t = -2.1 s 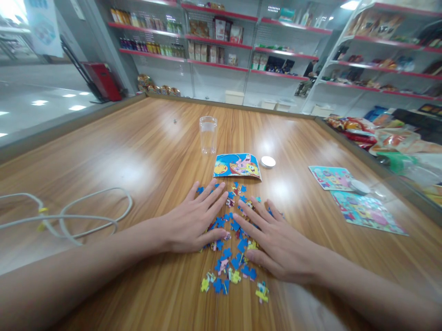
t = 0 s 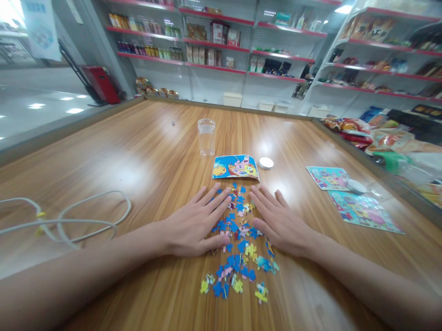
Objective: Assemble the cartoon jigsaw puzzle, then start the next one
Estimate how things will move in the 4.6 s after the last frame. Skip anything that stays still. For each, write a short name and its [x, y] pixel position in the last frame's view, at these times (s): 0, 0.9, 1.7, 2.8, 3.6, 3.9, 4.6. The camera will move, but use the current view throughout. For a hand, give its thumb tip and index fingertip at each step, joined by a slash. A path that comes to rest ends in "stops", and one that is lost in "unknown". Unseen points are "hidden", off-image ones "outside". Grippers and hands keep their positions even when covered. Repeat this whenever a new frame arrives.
pile of colorful jigsaw pieces: [239, 239] [239, 259] [238, 253] stops
left hand: [227, 240]/[234, 198] [229, 309]/[244, 212] [234, 295]/[240, 211] [235, 253]/[243, 212] unknown
right hand: [254, 221]/[250, 193] [256, 311]/[240, 211] [247, 290]/[239, 210] [245, 248]/[237, 211] [241, 256]/[238, 207] [239, 252]/[238, 207] [246, 238]/[238, 206]

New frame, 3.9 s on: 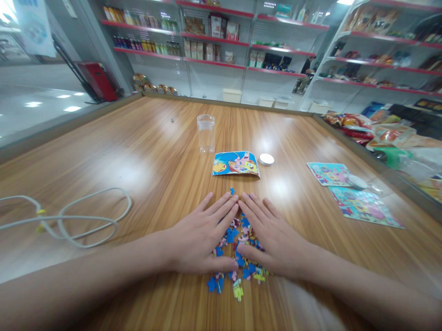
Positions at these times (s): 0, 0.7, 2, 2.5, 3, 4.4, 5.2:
left hand: [237, 270]/[242, 207] [236, 257]/[243, 206] [233, 239]/[243, 207] [233, 243]/[244, 210] [230, 246]/[233, 245] [230, 244]/[233, 242] [232, 248]/[239, 239]
right hand: [240, 248]/[238, 203] [246, 234]/[239, 202] [243, 247]/[239, 203] [243, 247]/[238, 203] [248, 240]/[240, 204] [257, 234]/[249, 234] [256, 251]/[252, 259]

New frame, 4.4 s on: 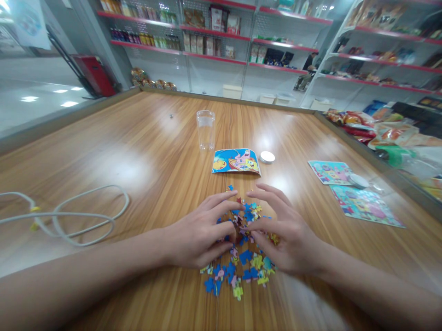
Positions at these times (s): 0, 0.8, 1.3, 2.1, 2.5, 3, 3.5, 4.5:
left hand: [230, 243]/[233, 241] [231, 246]/[239, 238] [230, 236]/[242, 210] [223, 234]/[238, 214] [221, 234]/[239, 213] [222, 229]/[232, 221] [222, 230]/[231, 225] [229, 234]/[239, 218]
right hand: [258, 233]/[249, 232] [256, 250]/[252, 258] [256, 246]/[241, 242] [250, 251]/[238, 243] [247, 260]/[235, 250] [248, 261]/[242, 250] [250, 258]/[246, 250] [249, 251]/[239, 231]

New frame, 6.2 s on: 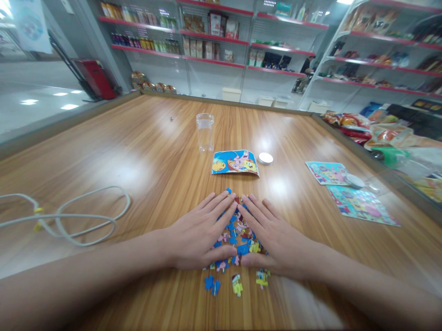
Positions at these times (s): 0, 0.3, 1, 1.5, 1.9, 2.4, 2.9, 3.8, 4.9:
right hand: [241, 263]/[237, 207] [245, 248]/[238, 207] [241, 267]/[237, 206] [242, 254]/[237, 207] [241, 245]/[238, 207] [254, 297]/[243, 205] [245, 300]/[242, 211] [242, 292]/[238, 209] [242, 276]/[237, 203]

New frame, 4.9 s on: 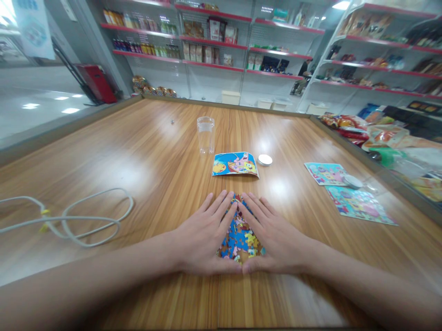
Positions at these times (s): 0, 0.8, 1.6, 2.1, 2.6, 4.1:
pile of colorful jigsaw pieces: [240, 237] [240, 237] [239, 235] [238, 240] [238, 247] [239, 265]
left hand: [242, 271]/[241, 206] [240, 272]/[241, 203] [229, 257]/[239, 201] [237, 267]/[244, 206] [239, 274]/[243, 212] [239, 270]/[245, 212]
right hand: [243, 275]/[238, 204] [246, 267]/[241, 202] [247, 240]/[242, 200] [240, 264]/[238, 206] [236, 265]/[236, 211] [242, 245]/[236, 210]

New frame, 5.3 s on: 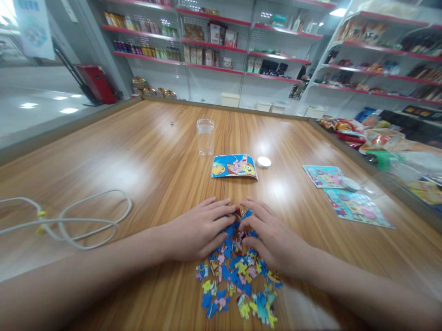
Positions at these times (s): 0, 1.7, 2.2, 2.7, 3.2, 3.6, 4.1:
left hand: [226, 238]/[237, 223] [232, 241]/[245, 210] [232, 245]/[246, 210] [232, 245]/[245, 210] [232, 234]/[240, 204] [232, 234]/[241, 202] [226, 216]/[231, 214]
right hand: [248, 237]/[243, 234] [280, 229]/[276, 218] unknown

